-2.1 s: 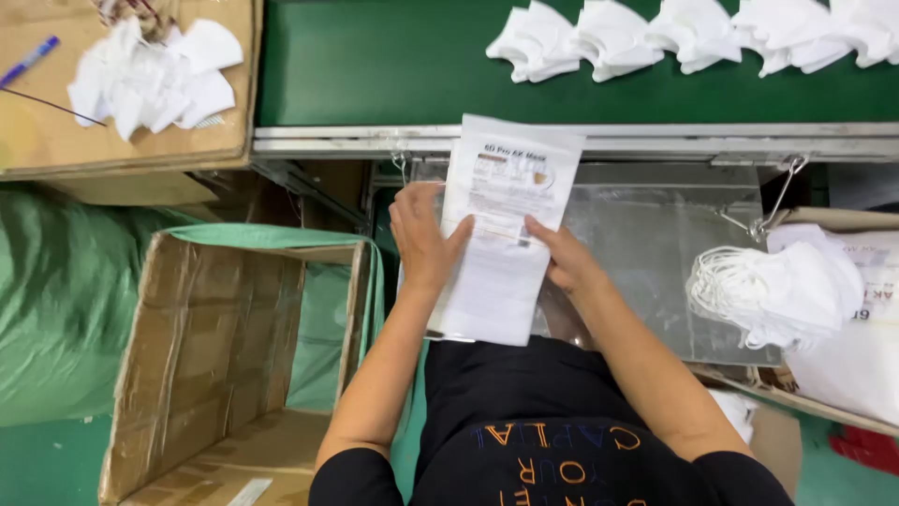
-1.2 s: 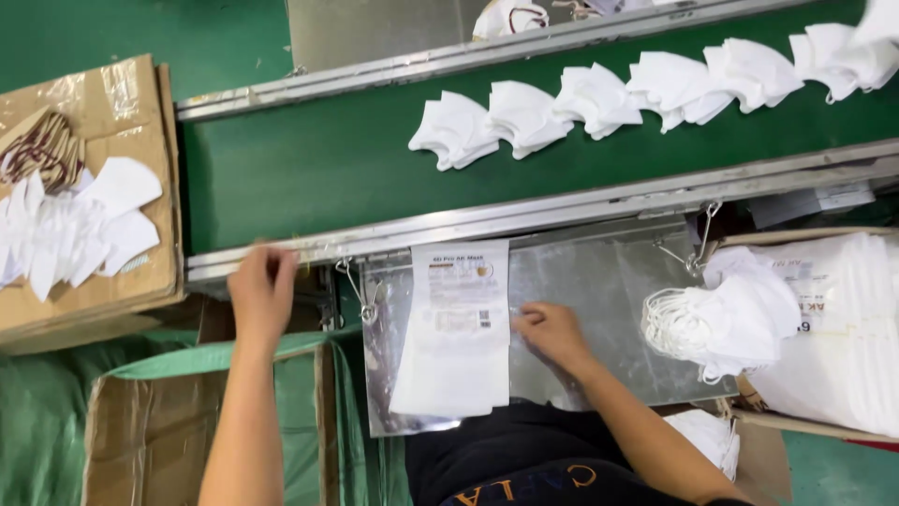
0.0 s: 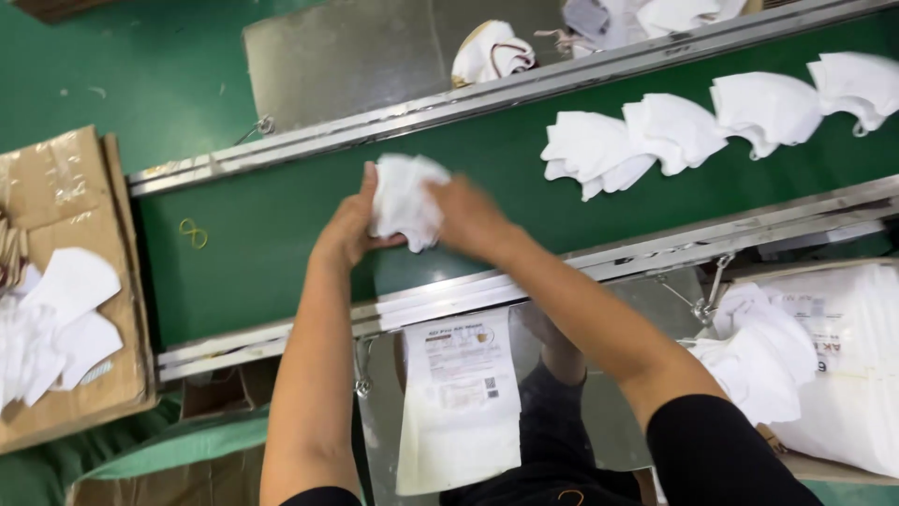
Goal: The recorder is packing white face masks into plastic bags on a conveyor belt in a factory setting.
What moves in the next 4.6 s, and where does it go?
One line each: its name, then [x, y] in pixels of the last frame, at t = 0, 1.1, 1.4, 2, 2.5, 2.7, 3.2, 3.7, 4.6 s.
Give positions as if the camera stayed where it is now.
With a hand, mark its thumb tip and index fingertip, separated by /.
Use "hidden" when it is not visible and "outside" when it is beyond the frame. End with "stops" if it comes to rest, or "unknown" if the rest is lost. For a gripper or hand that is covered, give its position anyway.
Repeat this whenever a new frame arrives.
stack of empty printed plastic bags: [459, 401] [459, 401] [459, 401] [433, 398] [418, 431] stops
bunch of white folded masks: [407, 201] [475, 213] [504, 252] [552, 344] [557, 391] [562, 399] [537, 398] [519, 410] [540, 331]
left hand: [375, 171]/[398, 191] [482, 250]/[467, 182] [502, 268]/[477, 208] [488, 435]/[499, 388] [555, 427]/[555, 377] [551, 431]/[557, 377] [531, 427]/[531, 375] [519, 417]/[503, 366] [511, 376]/[514, 376]
right hand: [438, 199]/[440, 178] [474, 253]/[481, 157] [497, 241]/[495, 210] [561, 325]/[573, 303] [559, 431]/[564, 363] [552, 433]/[569, 354] [519, 444]/[531, 366] [522, 436]/[512, 385] [543, 369]/[540, 307]

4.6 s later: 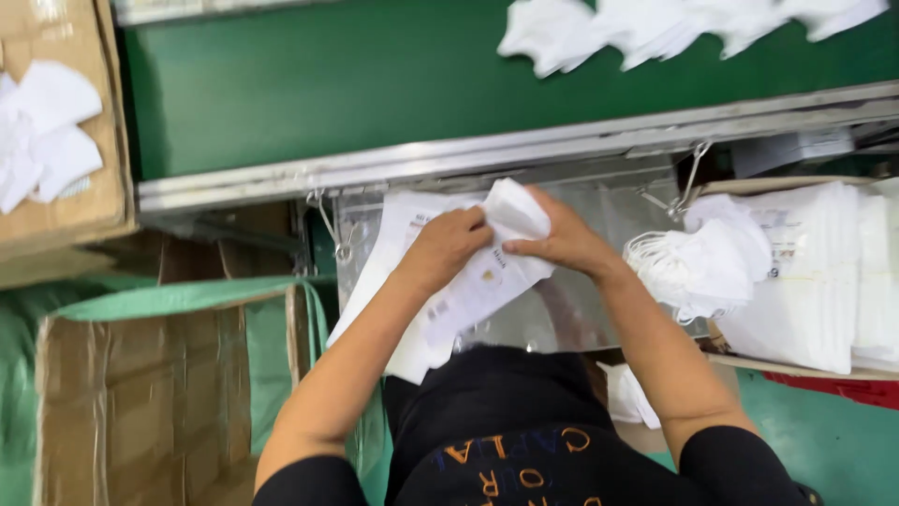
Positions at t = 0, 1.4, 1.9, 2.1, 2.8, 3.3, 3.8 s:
printed plastic mask bag: [478, 288] [472, 273] [438, 234] [449, 247] [507, 283] [521, 301] [500, 299]
bunch of white folded masks: [515, 211] [528, 199] [530, 176] [538, 197] [526, 246] [535, 259] [512, 279]
left hand: [483, 244]/[486, 243] [507, 258]/[514, 249] [526, 254]/[529, 246] [522, 259]/[521, 249] [521, 280]/[496, 230] [541, 285]/[515, 246] [521, 262]/[513, 251]
right hand: [515, 244]/[518, 188] [529, 208]/[505, 175] [532, 191]/[519, 165] [548, 226]/[532, 186] [555, 270]/[541, 250] [553, 274]/[546, 260] [540, 281]/[527, 277]

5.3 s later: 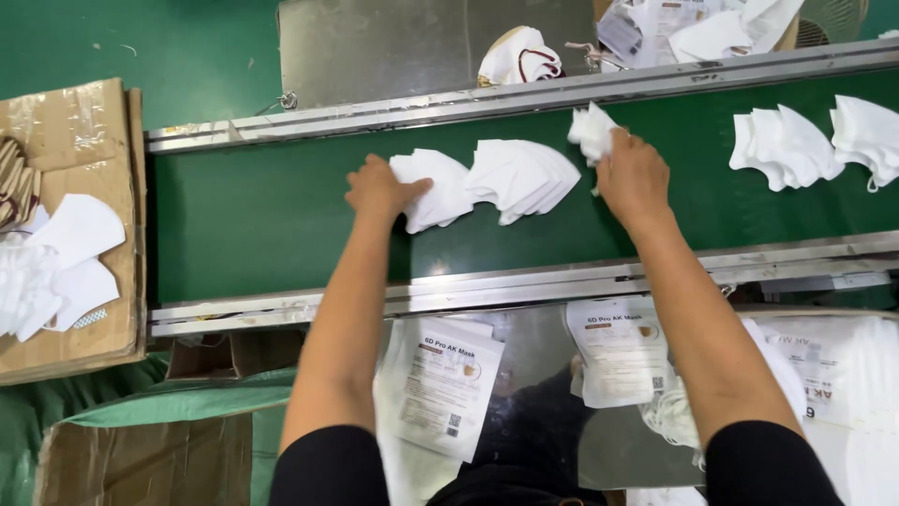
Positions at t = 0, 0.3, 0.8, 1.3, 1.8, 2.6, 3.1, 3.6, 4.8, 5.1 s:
stack of empty printed plastic bags: [435, 401] [435, 401] [435, 401] [435, 401] [397, 411] [424, 504] stops
printed plastic mask bag: hidden hidden hidden hidden hidden hidden [429, 345] [508, 402] [513, 326] [518, 381]
bunch of white folded masks: [433, 190] [428, 186] [494, 205] [504, 221] [553, 358] [547, 430] [549, 363] [556, 392] [538, 343] [564, 374]
left hand: [427, 179]/[373, 167] [414, 188]/[386, 173] [491, 232]/[474, 164] [469, 248]/[420, 211] [460, 410]/[471, 371] [515, 411]/[521, 379] [415, 347]/[408, 334] [517, 421]/[522, 412] [541, 416]/[540, 407] [567, 447]/[565, 438]
right hand: [600, 157]/[615, 137] [497, 193]/[499, 160] [484, 236]/[513, 132] [520, 207]/[523, 182] [564, 338]/[569, 314] [522, 445]/[538, 391] [567, 367]/[569, 329] [544, 403]/[545, 339] [540, 373]/[552, 320] [585, 394]/[568, 361]

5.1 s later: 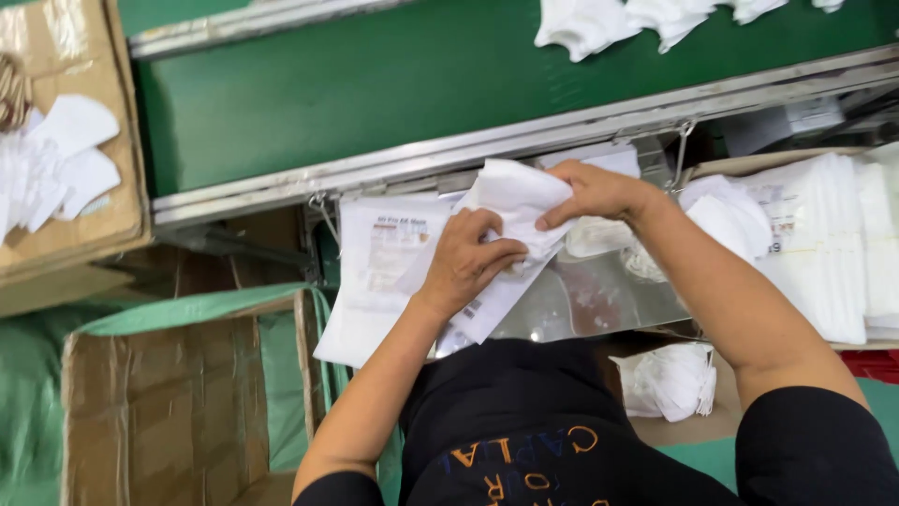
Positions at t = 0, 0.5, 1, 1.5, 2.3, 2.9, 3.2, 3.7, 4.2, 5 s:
printed plastic mask bag: [499, 278] [498, 284] [526, 280] [526, 280] [507, 279] [521, 247] stops
bunch of white folded masks: [517, 207] [520, 218] [535, 231] [531, 255] hidden hidden hidden hidden hidden hidden
bunch of white folded masks: [584, 25] [584, 25] [584, 25] [584, 25] [584, 25] [584, 25] [488, 26] [495, 20] [517, 3] outside
left hand: [522, 262]/[519, 252] [526, 261]/[483, 207] [523, 258]/[509, 225] [537, 268]/[520, 235] [504, 233]/[500, 234] [472, 64]/[431, 69] [482, 65]/[455, 46] [485, 65]/[471, 55] [512, 46]/[495, 39] [523, 96]/[509, 16]
right hand: [539, 228]/[525, 209] [541, 252]/[526, 232] [560, 251]/[546, 229] [558, 272]/[542, 258] [505, 250]/[511, 238] [563, 101]/[585, 56] [556, 40]/[559, 33] [577, 39]/[577, 25] [640, 28]/outside [507, 95]/outside

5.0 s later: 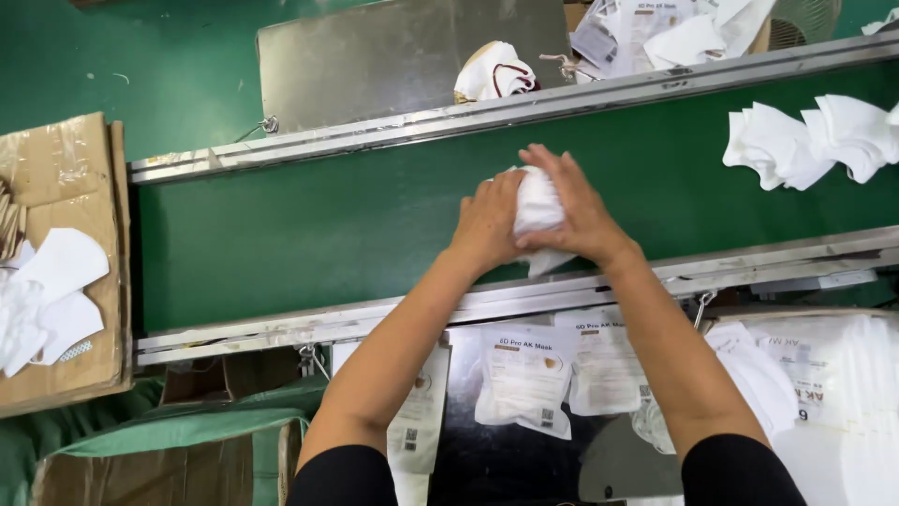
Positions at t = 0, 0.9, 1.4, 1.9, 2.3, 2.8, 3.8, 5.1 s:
printed plastic mask bag: hidden hidden hidden [425, 404] [445, 394] [482, 406] [446, 383] [485, 429]
bunch of white folded masks: [537, 211] [518, 270] [481, 266] [503, 307] [544, 361] [493, 379] [509, 422] [562, 476]
left hand: [535, 246]/[522, 174] [454, 261]/[425, 199] [494, 278]/[500, 209] [408, 360]/[399, 362] [430, 400]/[434, 388] [476, 409]/[470, 402] [508, 428]/[507, 422] [528, 444]/[514, 406]
right hand: [519, 253]/[529, 158] [507, 227]/[523, 219] [483, 288]/[503, 209] [531, 287]/[523, 257] [552, 322]/[557, 281] [499, 365]/[494, 325] [510, 388]/[495, 338] [544, 442]/[531, 432]

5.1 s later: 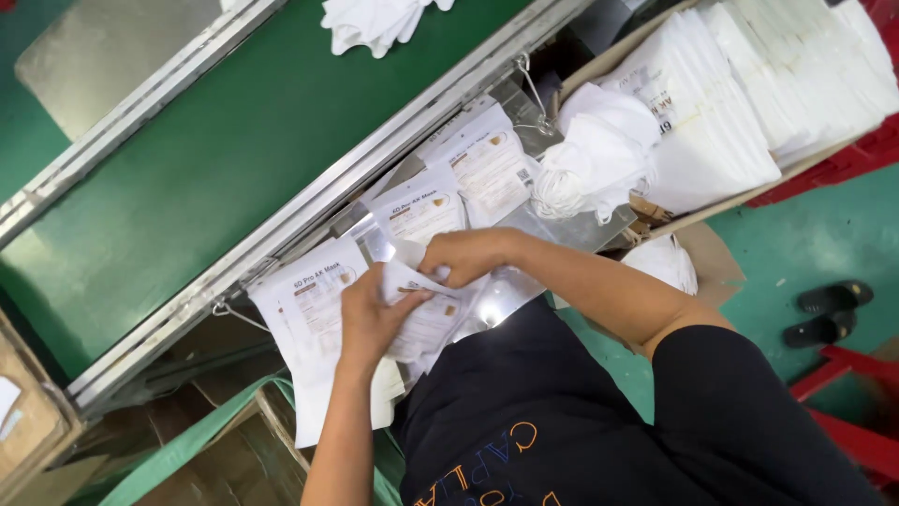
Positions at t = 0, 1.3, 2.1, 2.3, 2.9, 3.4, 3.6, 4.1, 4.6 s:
printed plastic mask bag: [426, 312] [417, 211] stops
bunch of white masks with ear loops: [590, 169] [592, 176] [503, 222] [472, 247] [487, 243] [529, 257] [529, 287] [469, 311] [368, 237]
left hand: [426, 293]/[398, 270] [568, 155]/[547, 131] [471, 228]/[483, 195] [447, 249]/[456, 215] [472, 240]/[462, 219] [530, 291]/[522, 223] [517, 309]/[516, 247] [464, 316]/[445, 274] [299, 310]/[293, 304]
right hand: [449, 287]/[436, 286] [607, 186]/[629, 166] [554, 216]/[568, 204] [542, 229]/[547, 210] [510, 260]/[513, 239] [522, 294]/[539, 211] [517, 304]/[539, 244] [489, 307]/[480, 269] [379, 220]/[377, 190]

